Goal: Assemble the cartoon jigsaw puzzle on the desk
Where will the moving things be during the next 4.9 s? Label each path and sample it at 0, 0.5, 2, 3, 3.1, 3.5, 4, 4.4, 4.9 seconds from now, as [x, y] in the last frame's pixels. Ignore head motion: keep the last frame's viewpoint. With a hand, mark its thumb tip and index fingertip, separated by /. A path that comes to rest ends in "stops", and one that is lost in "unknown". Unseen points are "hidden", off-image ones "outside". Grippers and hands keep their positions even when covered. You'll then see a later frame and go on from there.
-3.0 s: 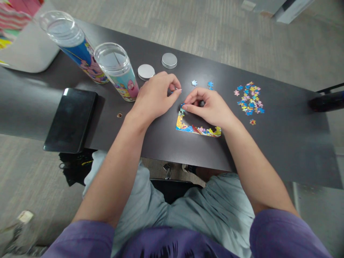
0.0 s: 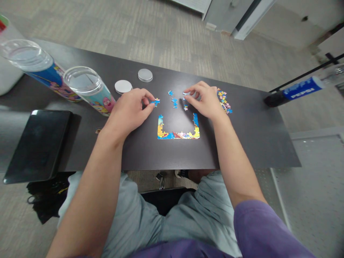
blue corner puzzle piece: [175, 105] [175, 105] [163, 110] [161, 115] stops
dark blue edge puzzle piece: [174, 100] [174, 100] [174, 100] [174, 100] [174, 100] [174, 100] [174, 100] [171, 107] [177, 103]
left hand: [152, 105]/[153, 102] [155, 107]/[157, 105] [160, 121]/[157, 111] [159, 121]/[159, 114] [159, 121]/[160, 115] [160, 120]/[161, 118] [159, 114]/[161, 114] [152, 104]/[153, 101] [152, 111]/[154, 106]
right hand: [185, 98]/[183, 95] [177, 104]/[174, 102] [165, 108]/[164, 107] [174, 99]/[173, 98] [175, 99]/[175, 98] [175, 103]/[173, 102] [179, 99]/[179, 97] [171, 109]/[168, 107] [175, 106]/[176, 102]

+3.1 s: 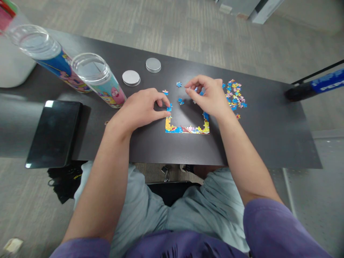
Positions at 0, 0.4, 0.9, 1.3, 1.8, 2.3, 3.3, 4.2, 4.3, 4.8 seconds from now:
dark blue edge puzzle piece: [181, 102] [181, 102] [181, 102] [179, 100] [186, 95] stops
blue edge puzzle piece: [179, 85] [179, 85] [179, 85] [179, 85] [179, 85] [179, 85] [178, 92] [180, 101] stops
left hand: [167, 114]/[168, 108] [168, 113]/[169, 111] [167, 107]/[169, 107] [160, 97]/[161, 94] [160, 103]/[162, 98] [160, 102]/[161, 97] [163, 95]/[164, 90] [163, 97]/[165, 93] stops
right hand: [184, 92]/[184, 90] [184, 95]/[182, 94] [189, 92]/[189, 89] [180, 102]/[177, 100] [184, 99]/[186, 95] [197, 88]/[196, 87] [179, 93]/[176, 91] [181, 99]/[182, 99] [181, 98]/[183, 99] [182, 104]/[181, 102]

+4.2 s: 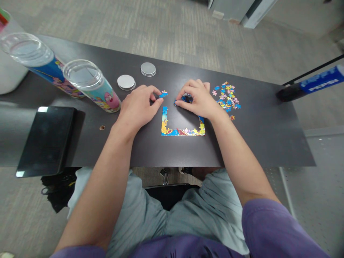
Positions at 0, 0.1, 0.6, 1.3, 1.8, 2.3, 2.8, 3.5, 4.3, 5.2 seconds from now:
dark blue edge puzzle piece: [184, 99] [184, 99] [184, 99] [184, 99] [183, 98] [183, 99] [176, 101] [170, 111] stops
blue edge puzzle piece: [176, 104] [176, 106] [175, 105] [182, 108] stops
left hand: [159, 101]/[160, 97] [159, 100]/[160, 96] [159, 101]/[160, 97] [158, 102]/[160, 97] [157, 102]/[161, 100] [157, 102]/[161, 98] [158, 101]/[161, 99] [160, 109]/[160, 104] [158, 104]/[160, 101] [157, 103]/[159, 98]
right hand: [176, 102]/[178, 102] [176, 100]/[179, 101] [177, 106]/[177, 105] [197, 84]/[198, 87] [184, 102]/[182, 99] [181, 103]/[184, 99] [172, 104]/[173, 101] [168, 109]/[173, 108] [181, 93]/[185, 94] [184, 102]/[189, 100]

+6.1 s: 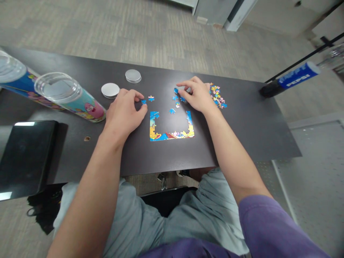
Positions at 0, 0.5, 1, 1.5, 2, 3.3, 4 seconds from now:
blue edge puzzle piece: [176, 90] [176, 95] [165, 106] [163, 112] [167, 109] stops
right hand: [180, 92]/[175, 87] [176, 97]/[181, 98] [166, 110]/[164, 105] [164, 117]/[162, 113] [175, 96]/[173, 94] [184, 102]/[180, 100] [176, 104]/[180, 100]

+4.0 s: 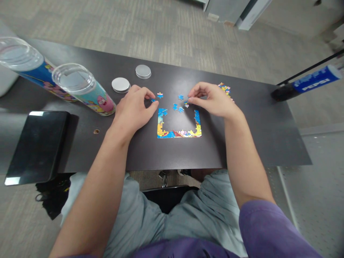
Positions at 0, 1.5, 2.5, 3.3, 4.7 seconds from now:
blue edge puzzle piece: [187, 100] [169, 112] stops
left hand: [154, 104]/[153, 100] [160, 111]/[160, 108] [164, 113]/[164, 110] [159, 107]/[162, 107] [162, 113]/[163, 110]
right hand: [185, 102]/[189, 98] [170, 107]/[171, 109] [171, 116]/[174, 112] [180, 107]/[184, 106] [175, 115]/[179, 111]

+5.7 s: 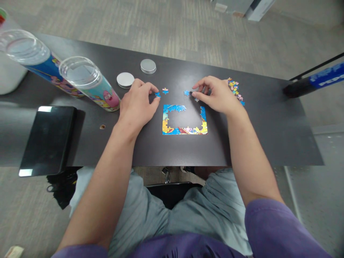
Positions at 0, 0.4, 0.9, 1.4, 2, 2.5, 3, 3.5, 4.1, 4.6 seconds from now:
bright blue puzzle piece: [157, 95] [159, 95] [166, 97] [177, 102] [187, 105] [187, 109] stops
left hand: [155, 98]/[157, 94] [155, 101]/[158, 95] [162, 96]/[165, 91] [174, 100]/[173, 97] [168, 105]/[170, 100] [170, 111]/[172, 106] stops
right hand: [192, 95]/[193, 91] [192, 96]/[193, 90] [184, 94]/[189, 90] [170, 106]/[178, 99] [181, 106]/[188, 100] [182, 111]/[188, 104] [182, 110]/[188, 105] [184, 109]/[187, 107] [181, 109]/[190, 106] [194, 92]/[199, 92]

